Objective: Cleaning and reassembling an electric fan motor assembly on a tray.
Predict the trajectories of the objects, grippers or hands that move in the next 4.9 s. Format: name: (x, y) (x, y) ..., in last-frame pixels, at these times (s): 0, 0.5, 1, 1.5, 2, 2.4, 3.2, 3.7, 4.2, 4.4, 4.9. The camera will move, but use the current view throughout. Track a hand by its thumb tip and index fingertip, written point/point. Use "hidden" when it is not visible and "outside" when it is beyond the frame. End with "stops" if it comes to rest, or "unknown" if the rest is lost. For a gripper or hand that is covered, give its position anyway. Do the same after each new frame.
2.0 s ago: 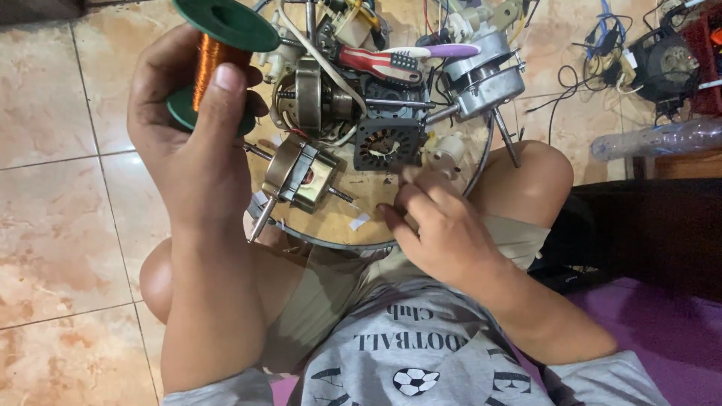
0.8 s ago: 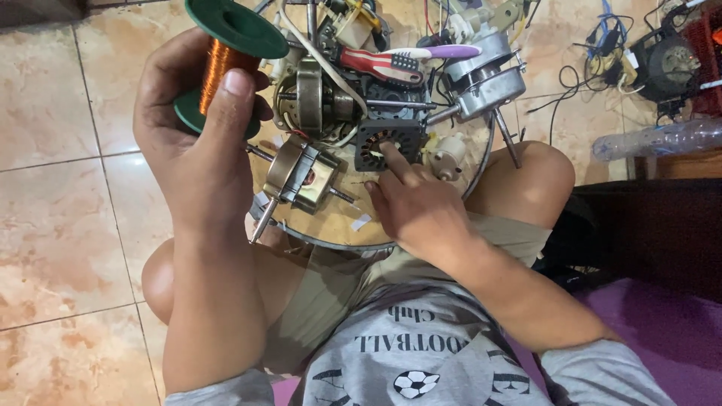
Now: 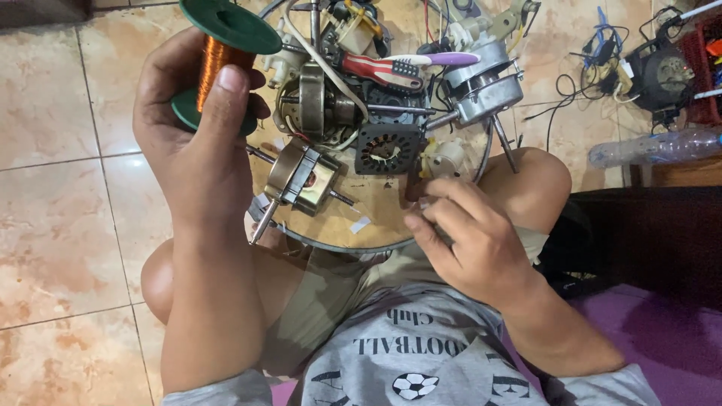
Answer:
green spool of copper wire: (223, 70) (284, 88) (326, 115) (340, 152) (323, 143) (324, 125) (327, 128) (336, 135) (309, 119) (309, 117) (299, 111)
left hand: (232, 79)/(210, 37) (307, 105)/(277, 54) (336, 141)/(319, 91) (343, 183)/(337, 141) (335, 171)/(312, 131) (344, 148)/(325, 95) (346, 151)/(322, 101) (353, 158)/(337, 108) (333, 138)/(304, 91) (335, 136)/(303, 90) (322, 129)/(287, 83)
right hand: (413, 220)/(426, 219) (408, 232)/(411, 188) (396, 160)/(382, 158) (407, 189)/(379, 177) (393, 168)/(375, 130) (382, 188)/(376, 168) (374, 190)/(373, 169) (364, 184)/(378, 163) (369, 208)/(383, 194) (364, 197)/(382, 178) (377, 210)/(389, 197)

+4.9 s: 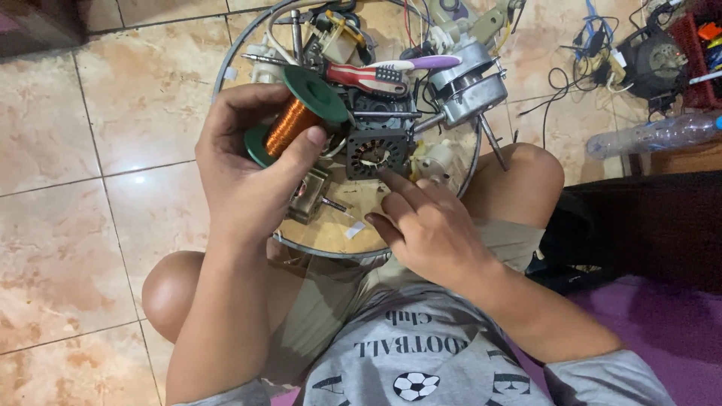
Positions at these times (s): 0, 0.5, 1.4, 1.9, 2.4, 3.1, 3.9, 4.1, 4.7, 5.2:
green spool of copper wire: (292, 124) (289, 125) (280, 116) (355, 170) (330, 133) (346, 155) (351, 151) (355, 157) (343, 144) (337, 141)
left hand: (315, 140)/(279, 98) (312, 141)/(276, 99) (306, 128)/(268, 91) (367, 189)/(369, 162) (349, 145)/(330, 110) (321, 129)/(338, 135) (363, 171)/(356, 139) (369, 176)/(360, 140) (359, 162)/(346, 131) (350, 158)/(338, 126)
right hand: (374, 215)/(386, 201) (363, 213)/(383, 201) (386, 229)/(402, 226) (399, 164)/(404, 159) (375, 193)/(373, 181) (378, 138)/(371, 130) (373, 198)/(362, 165) (376, 188)/(371, 171) (380, 202)/(381, 186) (368, 197)/(371, 180)

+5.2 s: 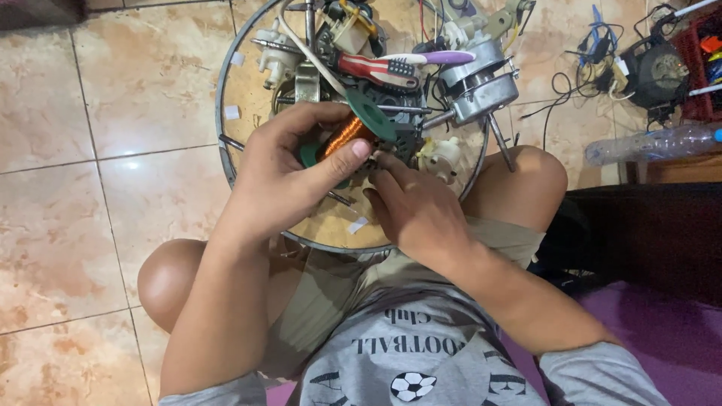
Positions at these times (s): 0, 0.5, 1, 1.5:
green spool of copper wire: (346, 134) (335, 127) (324, 126) (299, 112)
left hand: (359, 152)/(348, 119) (349, 143)/(342, 108) (337, 138)/(331, 105) (308, 123)/(301, 91)
right hand: (373, 194)/(376, 177) (378, 203)/(389, 191) (374, 192)/(384, 174) (373, 205)/(380, 185)

